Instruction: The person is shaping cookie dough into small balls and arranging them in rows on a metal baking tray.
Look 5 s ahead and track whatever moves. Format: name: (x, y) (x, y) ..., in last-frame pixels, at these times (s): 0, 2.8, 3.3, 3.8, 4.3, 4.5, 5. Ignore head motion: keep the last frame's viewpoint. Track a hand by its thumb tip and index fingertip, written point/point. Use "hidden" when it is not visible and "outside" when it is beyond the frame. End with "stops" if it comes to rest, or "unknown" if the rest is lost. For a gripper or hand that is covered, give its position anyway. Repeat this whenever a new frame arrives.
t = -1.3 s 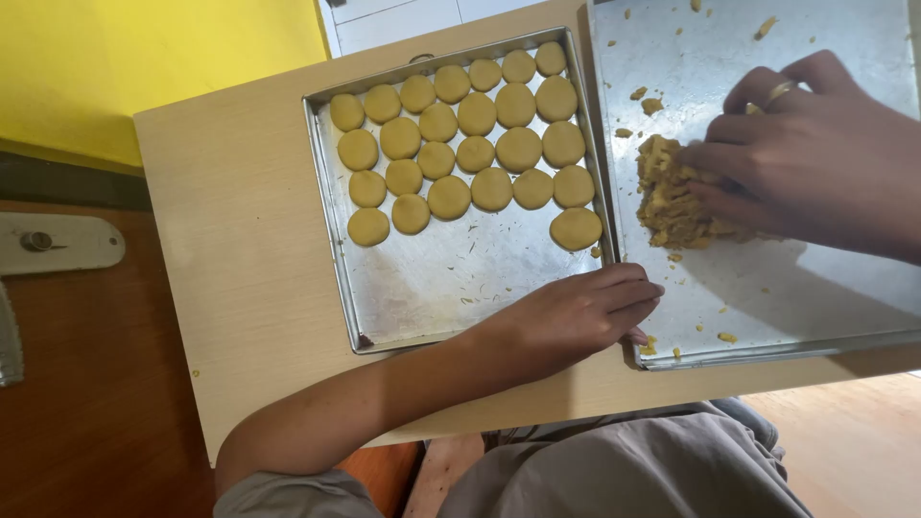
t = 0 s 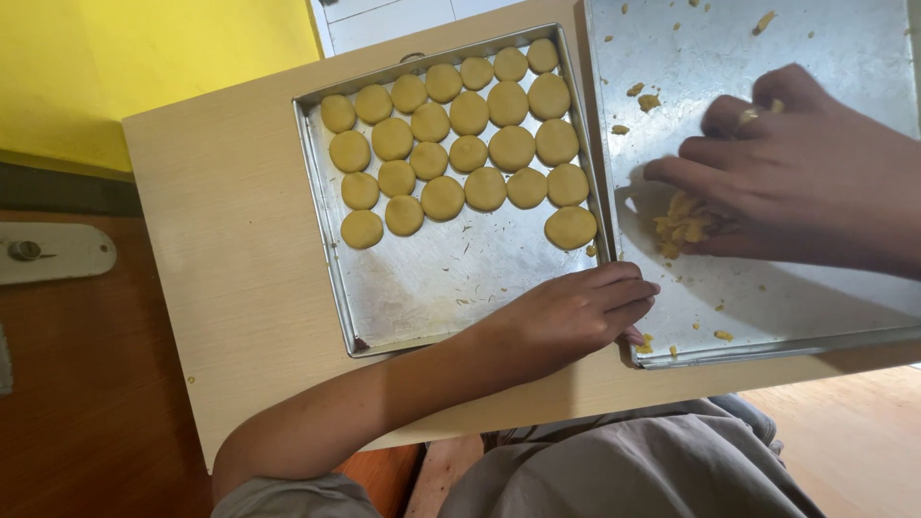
small yellow dough piece: hidden (754, 94) (750, 94) (729, 99) (599, 198) (524, 255) (535, 246)
large yellow dough lump: (698, 216) (802, 211) stops
large metal tray with crumbs: (766, 167) (745, 164) stops
left hand: (638, 330)/(646, 304) (648, 347)/(655, 299) (651, 333)/(684, 288) (595, 254)/(599, 176) (513, 173)/(623, 189) (516, 174)/(612, 194) (509, 170)/(596, 184)

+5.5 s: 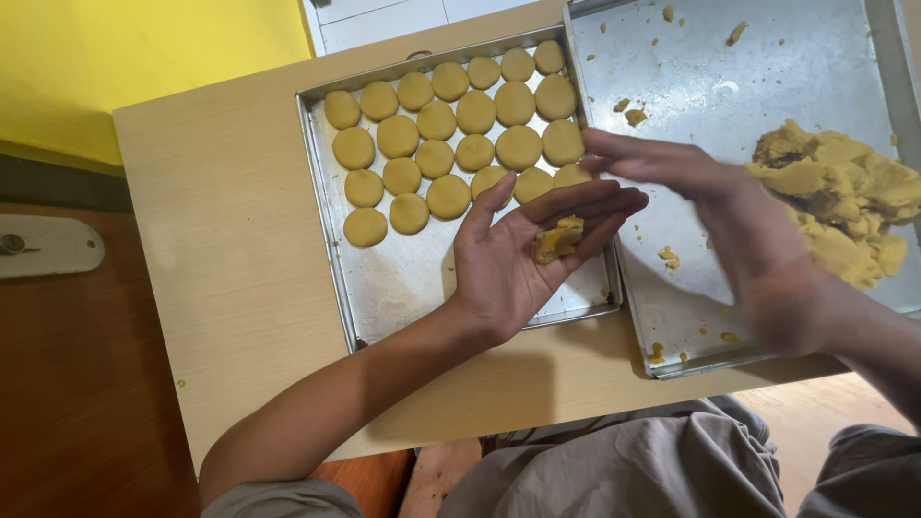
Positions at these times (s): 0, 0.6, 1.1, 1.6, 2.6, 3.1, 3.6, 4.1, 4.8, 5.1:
small yellow dough piece: (558, 239) (520, 247) (499, 269) (504, 247) (522, 260) (532, 267) (530, 254) (528, 241) (525, 261) (524, 269)
left hand: (515, 171)/(603, 189) (485, 166)/(600, 178) (490, 166)/(610, 189) (453, 163)/(587, 177) (480, 163)/(610, 187) (462, 162)/(615, 175) (476, 161)/(611, 183) (475, 158)/(608, 180) (490, 159)/(623, 185) (480, 162)/(607, 178)
right hand: (745, 276)/(604, 168) (527, 271)/(526, 214) (542, 271)/(518, 254) (517, 293)/(522, 225) (511, 330)/(513, 240) (553, 361)/(529, 277) (519, 343)/(520, 245) (536, 278)/(511, 260) (558, 267)/(531, 254) (522, 301)/(509, 236)

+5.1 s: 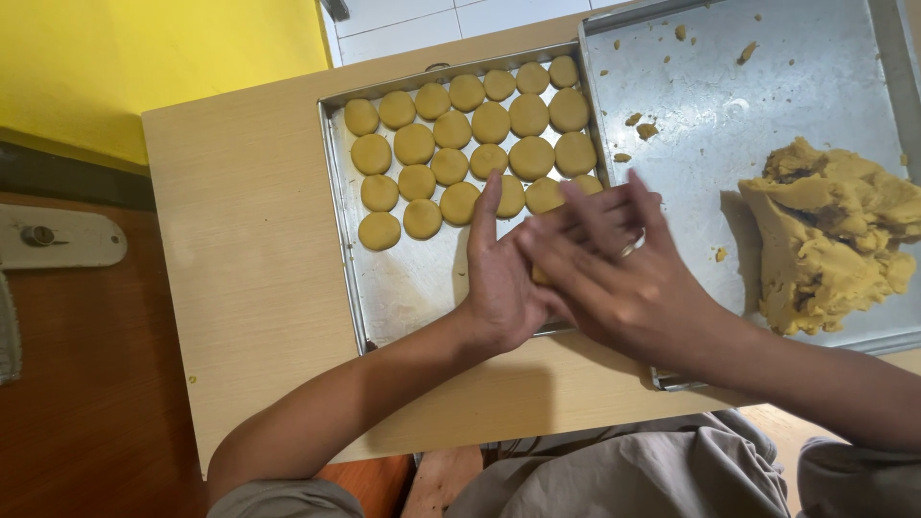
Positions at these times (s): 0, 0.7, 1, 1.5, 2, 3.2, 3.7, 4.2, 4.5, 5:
small yellow dough piece: (541, 272) (542, 267) (543, 265) (544, 260) hidden (550, 249) (542, 261) (544, 248) (549, 247) (552, 257)
left hand: (495, 171)/(619, 190) (471, 167)/(608, 177) (486, 167)/(619, 183) (470, 166)/(618, 178) (493, 168)/(621, 196) (482, 169)/(621, 187) (474, 166)/(620, 186) (491, 168)/(622, 194) (492, 169)/(628, 194) (478, 167)/(618, 190)
right hand: (532, 308)/(522, 244) (527, 361)/(521, 258) (533, 354)/(531, 242) (546, 387)/(530, 273) (542, 370)/(535, 241) (570, 347)/(549, 250) (553, 397)/(522, 282) (552, 358)/(538, 245) (565, 354)/(543, 249) (559, 379)/(538, 275)

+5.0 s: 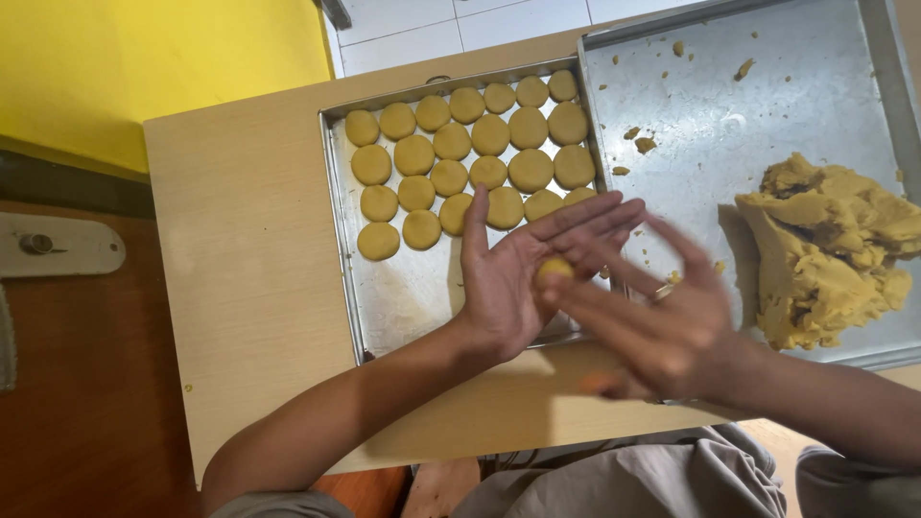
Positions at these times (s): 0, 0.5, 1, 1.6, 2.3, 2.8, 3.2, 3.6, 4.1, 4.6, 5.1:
small yellow dough piece: (554, 273) (553, 263) (552, 253) (553, 251) (556, 254) (557, 255) (554, 263) (551, 271) (533, 266) (544, 271) (545, 278)
left hand: (482, 183)/(621, 208) (495, 186)/(623, 210) (491, 184)/(621, 205) (487, 185)/(617, 203) (503, 189)/(621, 216) (491, 186)/(616, 206) (504, 188)/(626, 219) (487, 186)/(619, 207) (477, 183)/(608, 198) (489, 185)/(608, 199) (495, 181)/(628, 205)
right hand: (560, 396)/(540, 291) (542, 373)/(534, 270) (574, 355)/(555, 260) (571, 356)/(554, 257) (541, 362)/(539, 265) (574, 344)/(558, 264) (542, 358)/(542, 265) (550, 370)/(542, 287) (550, 309)/(569, 242) (552, 281)/(547, 236) (565, 287)/(532, 256)

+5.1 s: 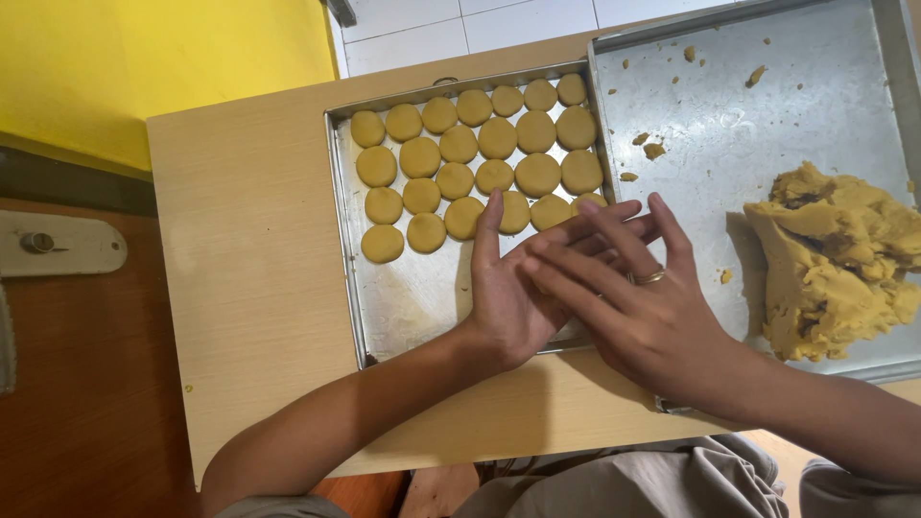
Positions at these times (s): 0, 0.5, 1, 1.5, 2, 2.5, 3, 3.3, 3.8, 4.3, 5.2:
small yellow dough piece: (549, 285) (551, 293) (548, 292) (549, 294) (549, 294) (555, 295) (554, 303) (551, 290) (549, 296) (548, 293) (547, 287)
left hand: (499, 186)/(635, 212) (508, 188)/(641, 215) (509, 189)/(642, 218) (510, 190)/(644, 220) (515, 192)/(643, 222) (518, 194)/(634, 223) (519, 194)/(634, 225) (512, 190)/(623, 197) (516, 191)/(631, 208) (496, 191)/(625, 208) (495, 190)/(632, 214)
right hand: (570, 295)/(536, 263) (556, 311)/(545, 278) (545, 306)/(546, 275) (546, 309)/(549, 277) (546, 304)/(551, 280) (544, 304)/(553, 280) (542, 315)/(544, 290) (565, 297)/(544, 274) (551, 300)/(548, 287) (534, 356)/(526, 300) (544, 406)/(529, 304)

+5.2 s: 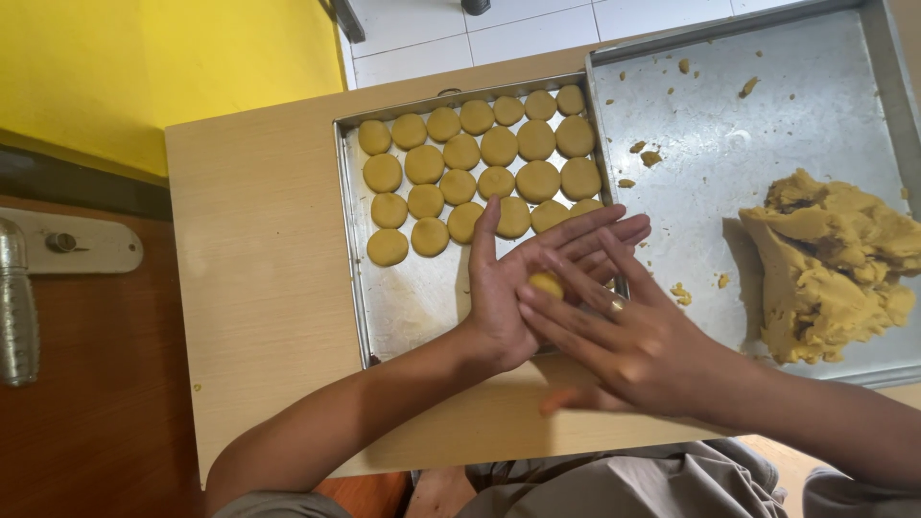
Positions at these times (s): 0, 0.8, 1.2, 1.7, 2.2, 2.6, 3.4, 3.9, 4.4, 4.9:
small yellow dough piece: (545, 286) (559, 270) (558, 274) (556, 280) (545, 290) (559, 285) (540, 303) (552, 292) stops
left hand: (496, 192)/(627, 215) (499, 194)/(628, 217) (503, 195)/(626, 220) (502, 193)/(629, 223) (496, 193)/(623, 217) (499, 194)/(623, 218) (487, 194)/(610, 206) (513, 194)/(629, 218) (524, 200)/(616, 236) (523, 196)/(632, 215)
right hand: (543, 403)/(528, 302) (580, 364)/(558, 270) (557, 375)/(544, 275) (574, 362)/(554, 276) (562, 410)/(533, 309) (576, 386)/(550, 305) (535, 321)/(537, 275) (551, 302)/(564, 278) (548, 300)/(541, 271) (552, 297)/(536, 267)

